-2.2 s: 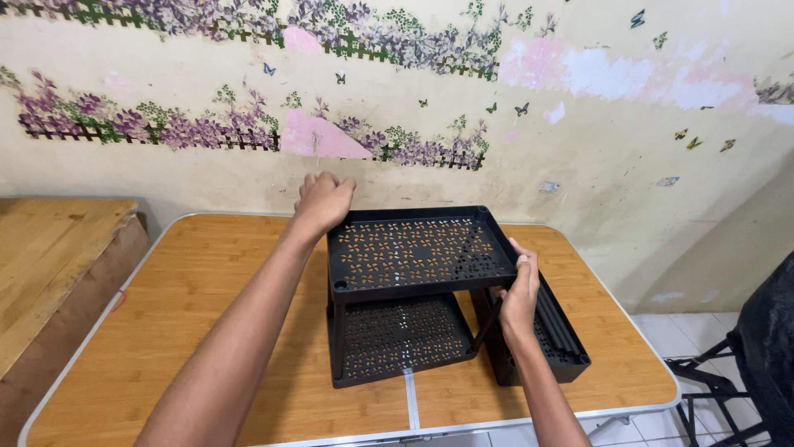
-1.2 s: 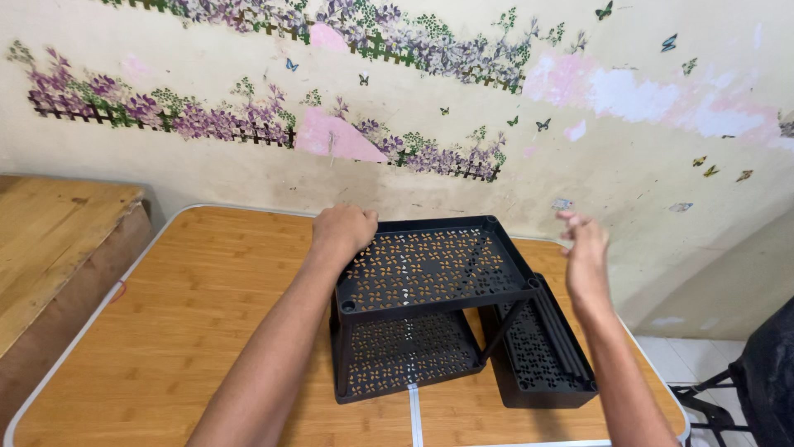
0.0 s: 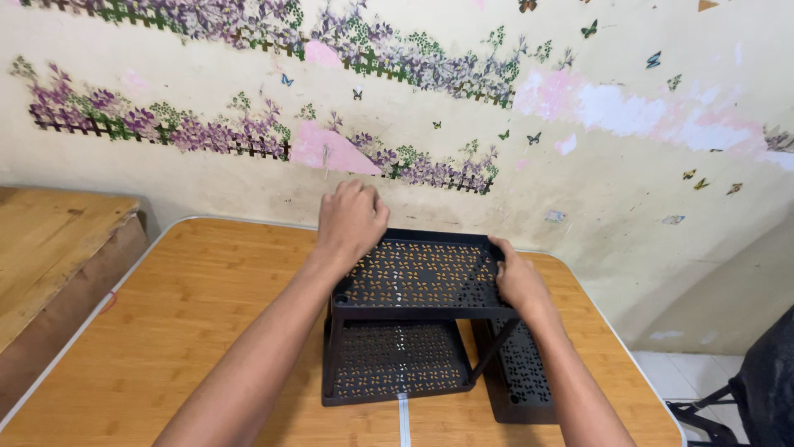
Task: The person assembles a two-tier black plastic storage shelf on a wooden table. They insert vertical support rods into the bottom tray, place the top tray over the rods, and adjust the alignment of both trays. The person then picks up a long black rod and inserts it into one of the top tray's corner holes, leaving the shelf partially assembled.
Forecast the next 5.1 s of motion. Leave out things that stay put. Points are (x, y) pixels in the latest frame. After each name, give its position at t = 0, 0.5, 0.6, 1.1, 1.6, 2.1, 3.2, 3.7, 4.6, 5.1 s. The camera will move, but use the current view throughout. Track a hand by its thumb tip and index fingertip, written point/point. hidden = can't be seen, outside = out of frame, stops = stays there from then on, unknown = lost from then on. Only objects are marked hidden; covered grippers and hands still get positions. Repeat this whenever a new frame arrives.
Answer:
left hand: (380, 203)/(373, 205) (398, 236)/(374, 222) (382, 231)/(362, 224) (364, 223)/(345, 221) (342, 221)/(355, 238) (347, 220)/(332, 225) (362, 254)/(333, 222) (361, 254)/(332, 222) (340, 257)/(336, 221) (349, 250)/(327, 225)
right hand: (502, 262)/(493, 235) (503, 267)/(498, 237) (503, 273)/(499, 240) (509, 269)/(517, 251) (496, 267)/(499, 257) (500, 267)/(502, 249) (500, 262)/(494, 251) (500, 259)/(494, 258) (491, 277)/(515, 251) (486, 270)/(500, 252)

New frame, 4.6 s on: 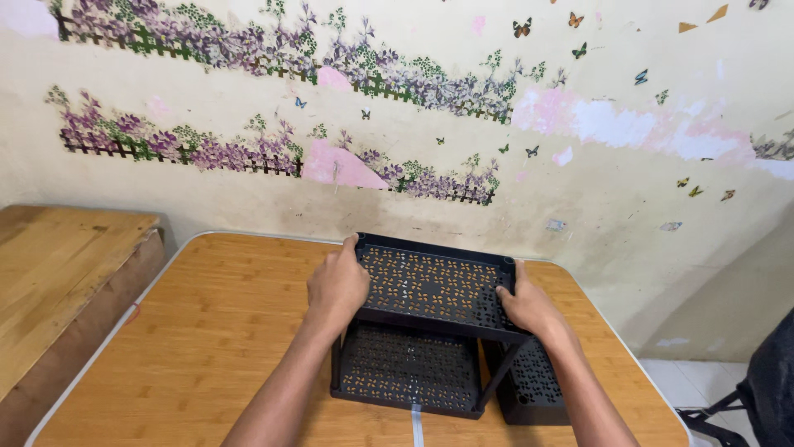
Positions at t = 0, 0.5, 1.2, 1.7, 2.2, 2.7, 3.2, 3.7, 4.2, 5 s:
left hand: (356, 266)/(352, 233) (365, 259)/(344, 236) (488, 300)/(468, 273) (467, 299)/(459, 290) (384, 251)/(377, 244) (466, 238)/(460, 212) (447, 290)/(435, 271) (432, 268)/(432, 265) (437, 244)/(437, 237) (432, 294)/(419, 295)
right hand: (500, 284)/(521, 259) (495, 277)/(507, 260) (517, 309)/(530, 289) (508, 291)/(506, 263) (484, 289)/(488, 293) (472, 292)/(477, 261) (450, 301)/(464, 275) (441, 305)/(458, 281) (439, 302)/(457, 279) (438, 303)/(442, 277)

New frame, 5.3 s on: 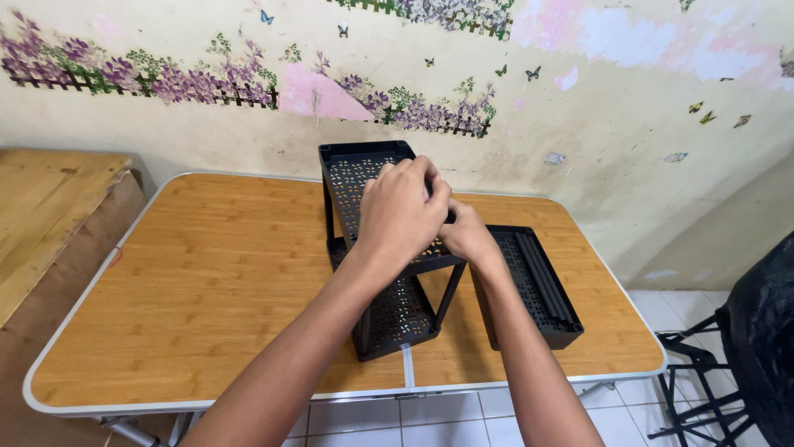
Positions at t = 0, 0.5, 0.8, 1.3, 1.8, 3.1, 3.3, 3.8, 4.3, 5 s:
two-tier black plastic shelf: (387, 251) (401, 247) (401, 243) (404, 243) (409, 247) (415, 245) (417, 249) stops
left hand: (436, 186)/(427, 189) (422, 220)/(409, 192) (422, 217)/(409, 191) (416, 223)/(405, 197) (421, 219)/(417, 201) (454, 241)/(439, 225) (460, 247)/(442, 227) (460, 243)/(442, 224) (461, 251)/(444, 228) (408, 236)/(396, 224)
right hand: (431, 227)/(434, 204) (432, 208)/(447, 185) (505, 119)/(516, 109) (440, 207)/(461, 188) (437, 223)/(467, 207) (442, 282)/(447, 276) (440, 278)/(449, 297) (437, 288)/(448, 308) (429, 295)/(453, 315) (462, 292)/(439, 306)

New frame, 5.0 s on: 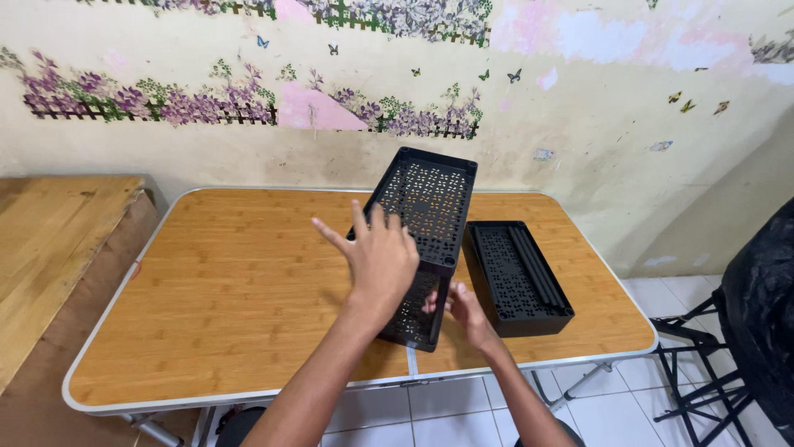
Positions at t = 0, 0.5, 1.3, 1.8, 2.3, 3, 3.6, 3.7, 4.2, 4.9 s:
two-tier black plastic shelf: (413, 246) (407, 227) (379, 215) (378, 212) (380, 208) (385, 210) (393, 226) stops
left hand: (400, 233)/(389, 223) (347, 191)/(352, 166) (308, 162)/(305, 157) (315, 155)/(315, 148) (318, 151)/(320, 145) (323, 155)/(322, 148) (339, 163)/(337, 158) (341, 165)/(337, 158) (356, 176)/(350, 150) (366, 175)/(342, 174)
right hand: (456, 284)/(435, 299) (485, 224)/(475, 228) (469, 174)/(468, 199) (457, 161)/(458, 186) (442, 164)/(448, 177) (441, 178)/(462, 156) (448, 187)/(469, 161) (429, 189)/(439, 165) (424, 204)/(418, 189) (419, 208)/(416, 190)

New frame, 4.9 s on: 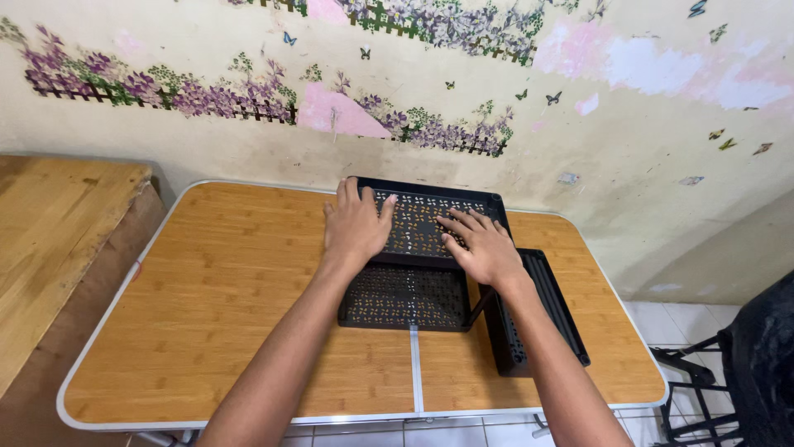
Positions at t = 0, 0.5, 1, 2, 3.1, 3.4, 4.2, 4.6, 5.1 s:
two-tier black plastic shelf: (416, 256) (415, 254) (416, 253) (420, 258) (428, 236) (415, 243) (411, 254) (408, 254) (405, 249)
left hand: (391, 200)/(365, 193) (383, 215)/(364, 197) (381, 216)/(369, 197) (362, 219)/(335, 185) (340, 287)/(357, 267) (336, 307)/(346, 291) (331, 314)/(341, 307) (331, 313)/(342, 302) (327, 289)/(342, 277)
right hand: (444, 238)/(441, 217) (524, 141)/(502, 130) (474, 215)/(489, 192) (494, 241)/(516, 205) (490, 280)/(491, 266) (467, 303)/(474, 299) (518, 257)/(515, 231) (470, 203)/(475, 197) (457, 215)/(463, 191)

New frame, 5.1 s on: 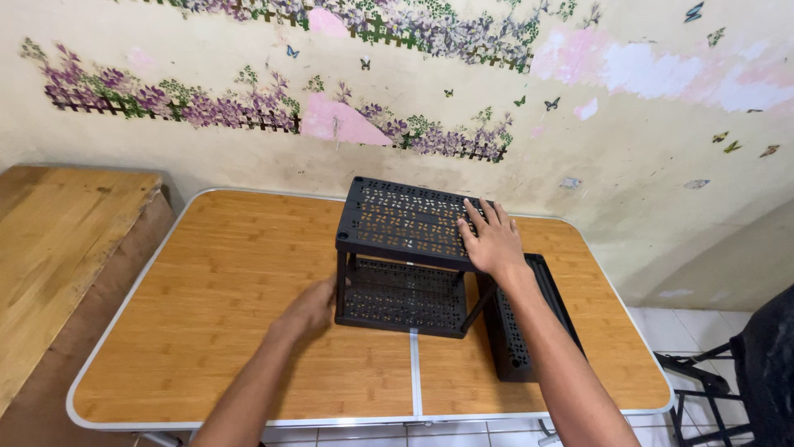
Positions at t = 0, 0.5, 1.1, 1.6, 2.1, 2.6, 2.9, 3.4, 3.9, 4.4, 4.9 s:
two-tier black plastic shelf: (411, 257) (417, 259) (417, 257) (419, 259) (421, 268) (403, 277) (402, 247) (398, 257) (390, 277) (394, 271) (385, 283)
left hand: (334, 296)/(349, 284) (405, 181)/(392, 176) (402, 201)/(385, 177) (388, 198)/(354, 182) (354, 200)/(337, 210) (321, 237)/(320, 238) (331, 268)/(320, 244) (329, 322)/(329, 313) (310, 321)/(327, 300) (348, 189)/(335, 179) (329, 197)/(326, 205)
right hand: (461, 223)/(468, 200) (463, 224)/(466, 201) (489, 189)/(504, 173) (488, 198)/(513, 204) (501, 215)/(509, 229) (493, 248)/(480, 251) (481, 283)/(481, 263) (457, 332)/(456, 313) (485, 305)/(476, 289) (445, 207)/(454, 193) (430, 231)/(447, 208)

